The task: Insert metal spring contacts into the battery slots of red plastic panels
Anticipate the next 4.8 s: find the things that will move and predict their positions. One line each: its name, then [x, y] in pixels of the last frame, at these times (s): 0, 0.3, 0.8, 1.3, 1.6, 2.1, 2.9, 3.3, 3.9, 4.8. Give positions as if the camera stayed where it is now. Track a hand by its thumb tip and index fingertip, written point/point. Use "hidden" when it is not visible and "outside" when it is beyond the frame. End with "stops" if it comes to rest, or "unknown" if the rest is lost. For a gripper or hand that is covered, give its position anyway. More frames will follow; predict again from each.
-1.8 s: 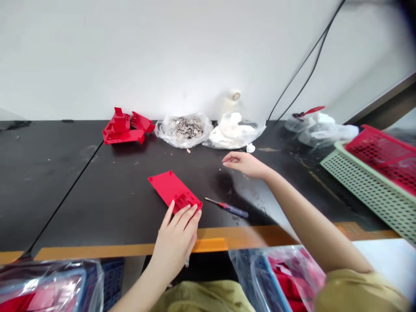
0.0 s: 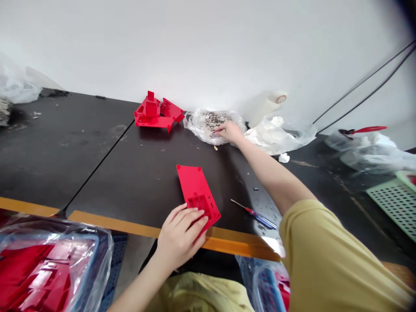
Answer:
red plastic battery panel: [198, 196] [198, 196] [198, 195] [199, 194] [201, 195] [201, 193] [203, 198] [212, 201] [217, 213] [197, 221]
small metal spring contact: hidden hidden hidden [230, 151] [210, 198] [213, 227] [235, 226] [250, 217] [266, 232] [243, 210]
left hand: [203, 225]/[209, 219] [204, 227]/[208, 219] [204, 226]/[208, 218] [205, 224]/[209, 218] [208, 230]/[210, 223] [213, 228]/[212, 227] [210, 241]/[207, 229] [241, 248]/[230, 226] [222, 216]/[216, 198] [201, 202]/[193, 197]
right hand: [214, 133]/[216, 131] [216, 133]/[218, 131] [215, 131]/[216, 131] [224, 155]/[230, 151] [212, 201]/[212, 197] [217, 229]/[211, 226] [235, 236]/[235, 221] [251, 226]/[255, 214] [262, 235]/[263, 232] [245, 214]/[241, 212]

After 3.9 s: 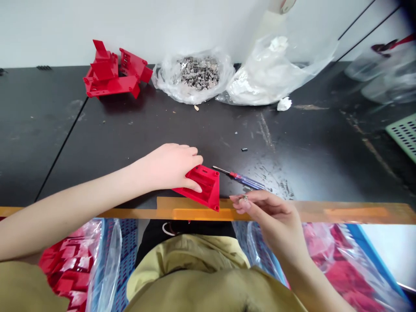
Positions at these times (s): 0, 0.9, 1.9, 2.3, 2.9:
red plastic battery panel: [196, 184] [174, 196] [169, 194] stops
small metal spring contact: [244, 198] [216, 180] [161, 164] hidden hidden
left hand: [199, 187]/[193, 169] [170, 177]/[166, 172] [154, 166]/[154, 167] [159, 164]/[152, 172] [160, 164]/[150, 174]
right hand: [238, 202]/[241, 199] [217, 183]/[214, 182] [164, 162]/[167, 162] [166, 161]/[166, 162] [233, 182]/[246, 180]

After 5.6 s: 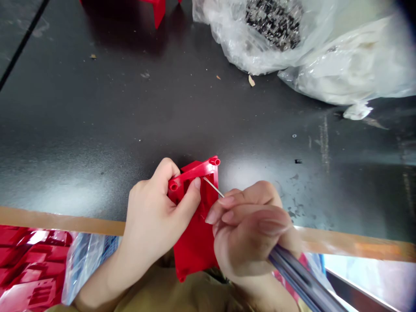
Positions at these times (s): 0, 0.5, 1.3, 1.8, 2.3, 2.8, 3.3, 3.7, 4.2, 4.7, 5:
red plastic battery panel: [196, 221] [196, 221] [197, 223] [196, 224] [195, 225] [196, 226] [200, 270] hidden [200, 214] [188, 197] [189, 195]
blue and red screwdriver: [276, 256] [290, 249] [325, 232] [299, 241] [289, 249] [286, 231] [388, 226] hidden [352, 263] [272, 228] [233, 235]
left hand: [192, 179]/[175, 195] [193, 180]/[175, 195] [189, 177]/[173, 191] [190, 177]/[174, 191] [192, 179]/[175, 191] [193, 180]/[175, 190] [202, 207]/[169, 222] unknown

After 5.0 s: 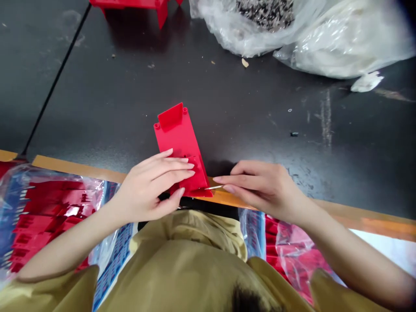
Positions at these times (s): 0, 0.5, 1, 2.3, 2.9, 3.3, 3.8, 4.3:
blue and red screwdriver: [220, 186] [212, 186] [210, 188] [215, 186] [205, 189] stops
left hand: [181, 188]/[194, 178] [201, 199]/[198, 178] [198, 196]/[198, 179] stops
right hand: [227, 186]/[216, 181] [223, 185]/[217, 184] [218, 185]/[216, 186] [220, 182]/[219, 188] [209, 186]/[215, 191] [212, 183]/[221, 193] [211, 183]/[220, 191] [208, 179]/[223, 187]

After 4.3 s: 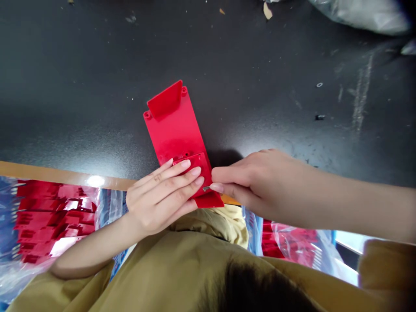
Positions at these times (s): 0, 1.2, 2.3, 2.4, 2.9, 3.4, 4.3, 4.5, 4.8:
red plastic battery panel: [181, 146] [180, 143] [182, 159] [166, 152] [64, 111] [198, 160] [185, 149] stops
blue and red screwdriver: [207, 188] [209, 188] [300, 103] [310, 101] [339, 104] [344, 104] [236, 183] [227, 186] [222, 185]
left hand: [200, 202]/[201, 182] [201, 201]/[202, 182] [207, 200]/[206, 202] [180, 187]/[174, 203] unknown
right hand: [215, 181]/[235, 190] [215, 183]/[232, 194] [329, 111]/[310, 96] [335, 106]/[320, 87] outside [343, 113]/[336, 114] [234, 182]/[241, 188] [233, 184]/[242, 192] [228, 186]/[243, 189]

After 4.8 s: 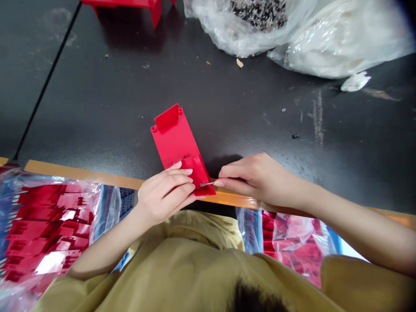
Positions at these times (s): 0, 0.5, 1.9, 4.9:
blue and red screwdriver: [211, 184] [208, 182] [224, 150] [277, 140]
left hand: [197, 194]/[193, 188] [198, 195]/[195, 188] [199, 193]/[196, 185] [188, 182]/[188, 169]
right hand: [214, 183]/[229, 188] [213, 181]/[225, 186] [231, 150]/[238, 166] outside

